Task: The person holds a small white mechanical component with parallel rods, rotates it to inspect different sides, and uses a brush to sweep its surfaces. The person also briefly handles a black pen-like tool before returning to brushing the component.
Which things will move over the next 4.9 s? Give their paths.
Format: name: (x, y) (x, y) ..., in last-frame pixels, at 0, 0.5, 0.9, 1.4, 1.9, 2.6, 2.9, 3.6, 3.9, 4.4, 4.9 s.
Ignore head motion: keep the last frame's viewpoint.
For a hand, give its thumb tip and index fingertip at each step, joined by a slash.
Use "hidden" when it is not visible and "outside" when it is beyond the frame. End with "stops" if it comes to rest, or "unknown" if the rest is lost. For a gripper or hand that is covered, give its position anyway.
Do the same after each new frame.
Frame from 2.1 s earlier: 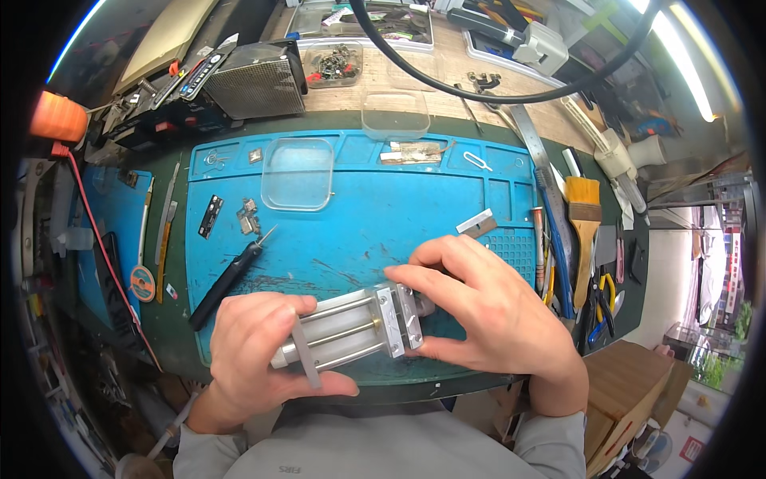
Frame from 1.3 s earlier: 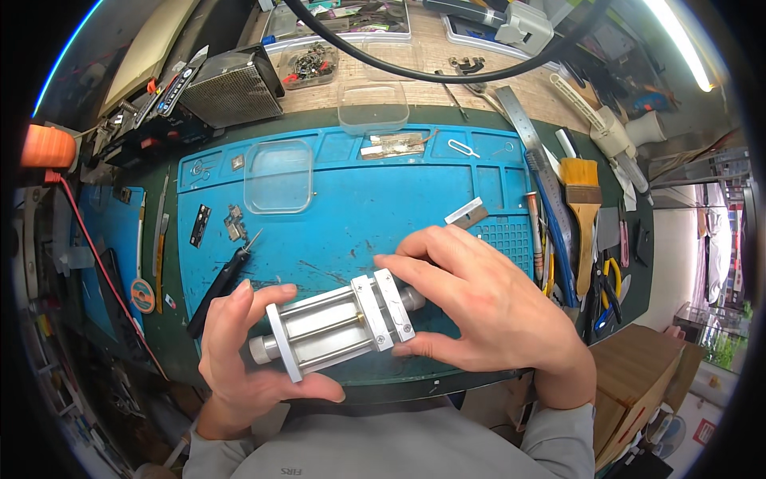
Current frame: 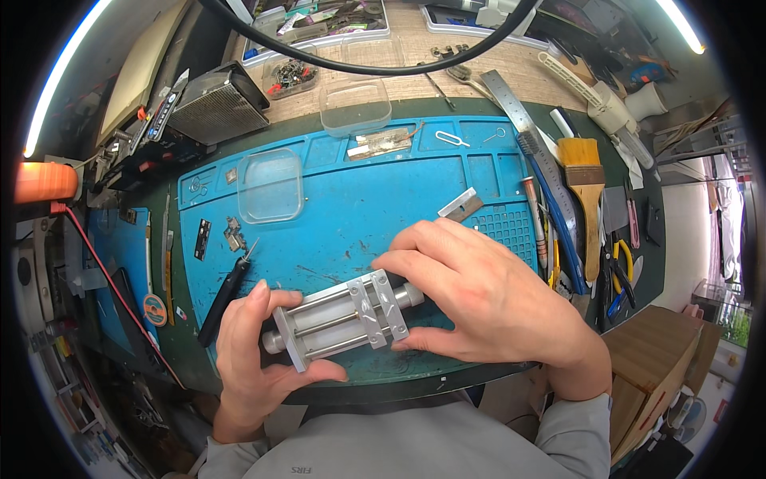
left hand: (347, 377)/(261, 281) (345, 376)/(263, 279) (344, 360)/(278, 276) (342, 351)/(288, 272) (346, 358)/(276, 270) (349, 369)/(258, 268) (351, 370)/(256, 268) (351, 370)/(256, 270) (351, 369)/(257, 270) (348, 367)/(258, 268) (340, 348)/(262, 259)

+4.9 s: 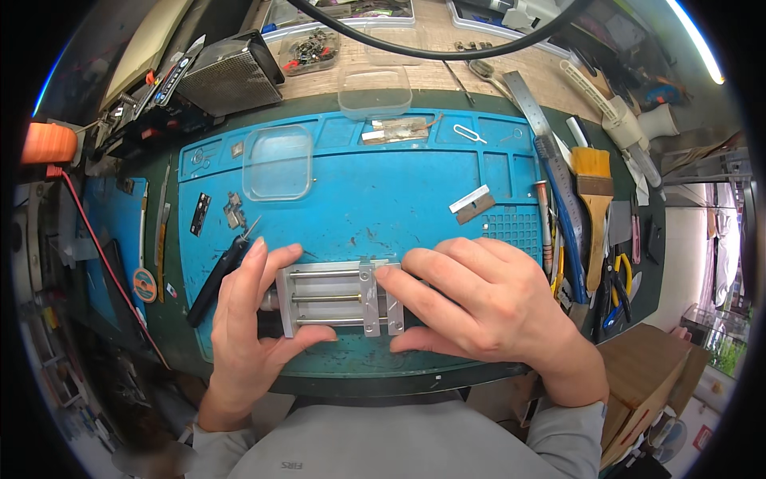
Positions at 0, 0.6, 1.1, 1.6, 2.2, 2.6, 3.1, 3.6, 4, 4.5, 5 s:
silver metal vise with parallel rods: (340, 298) (341, 298) (342, 298) (344, 298) (342, 295) (338, 292) (336, 287) (331, 284) (329, 284) (363, 302) (355, 313)
left hand: (335, 338)/(263, 239) (334, 335)/(263, 238) (334, 335)/(264, 238) (333, 334)/(264, 238) (335, 345)/(258, 237) (332, 344)/(250, 231) (324, 338)/(251, 226) (298, 324)/(239, 221) (298, 324)/(238, 220) (356, 339)/(312, 250) (172, 311)/(155, 291)
right hand: (406, 336)/(397, 277) (414, 332)/(395, 293) (418, 330)/(398, 294) (413, 331)/(395, 288) (410, 333)/(404, 243) (404, 329)/(404, 243) (395, 321)/(404, 237) (387, 321)/(400, 233) (386, 318)/(400, 233) (420, 330)/(427, 259) (598, 224)/(608, 184)

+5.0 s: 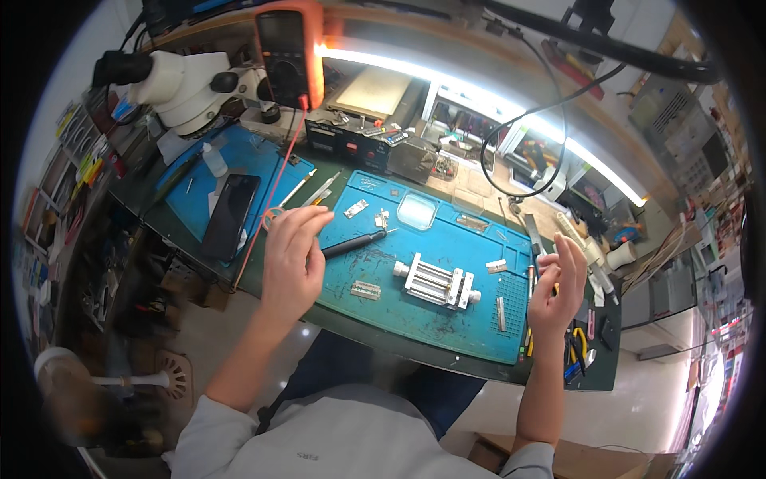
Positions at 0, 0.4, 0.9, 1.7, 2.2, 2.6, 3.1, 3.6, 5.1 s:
black pen-like rotary tool: (352, 244) (352, 244) (352, 244) (352, 244) (352, 244) (352, 244) (351, 244) (443, 357) (509, 242)
left hand: (327, 235)/(335, 216) (404, 362)/(465, 358) (439, 419)/(472, 376) (253, 33)/(265, 34) (385, 299)/(418, 248) (410, 329)/(418, 291) (343, 258)/(348, 231) (417, 367)/(447, 341) (359, 237)/(375, 204)
right hand: (551, 266)/(552, 241) (426, 421)/(462, 391) outside/(443, 431) (481, 365)/(501, 345) (501, 353)/(523, 336) (517, 342)/(535, 326) (522, 345)/(537, 331) (424, 368)/(441, 345) (514, 243)/(512, 222)

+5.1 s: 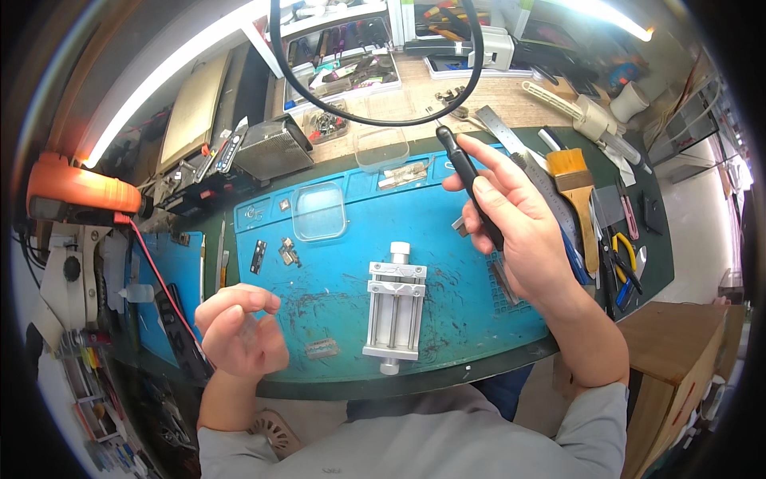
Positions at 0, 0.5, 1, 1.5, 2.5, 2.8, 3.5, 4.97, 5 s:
left hand: (265, 316)/(227, 308) (275, 312)/(253, 309) (274, 309)/(266, 307) (273, 300)/(268, 295) (276, 296)/(269, 291) (277, 295)/(269, 290) (278, 293)/(269, 285) stops
right hand: (478, 182)/(463, 143) (485, 173)/(462, 163) (487, 178)/(463, 180) (489, 179)/(463, 181) (490, 179)/(464, 176) (488, 177)/(462, 175) (486, 179)/(461, 182) (480, 183)/(460, 154) (480, 183)/(460, 153)

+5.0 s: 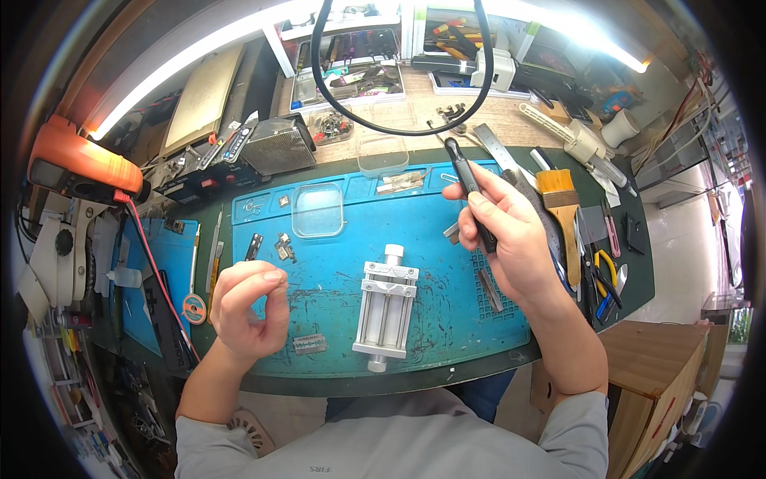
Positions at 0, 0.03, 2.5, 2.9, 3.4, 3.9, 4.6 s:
black pen-like rotary tool: (472, 193) (472, 193) (463, 196) (463, 197) (461, 199) (457, 201) (450, 201)
right hand: (473, 194)/(456, 167) (473, 195)/(456, 165) (469, 201)/(450, 162) (473, 193)/(447, 167) (470, 192)/(447, 166) (473, 193)/(443, 168) (461, 205)/(432, 172)

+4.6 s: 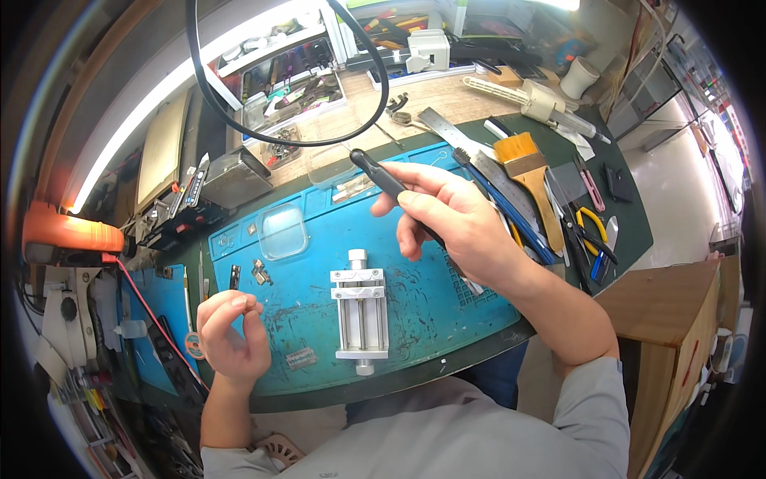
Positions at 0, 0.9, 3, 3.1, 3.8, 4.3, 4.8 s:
black pen-like rotary tool: (399, 195) (389, 214) stops
right hand: (407, 197)/(378, 170) (402, 191)/(363, 196) (394, 219)/(360, 195) (392, 220)/(359, 190) (390, 223)/(359, 187) (391, 222)/(357, 189) (390, 207)/(362, 194)

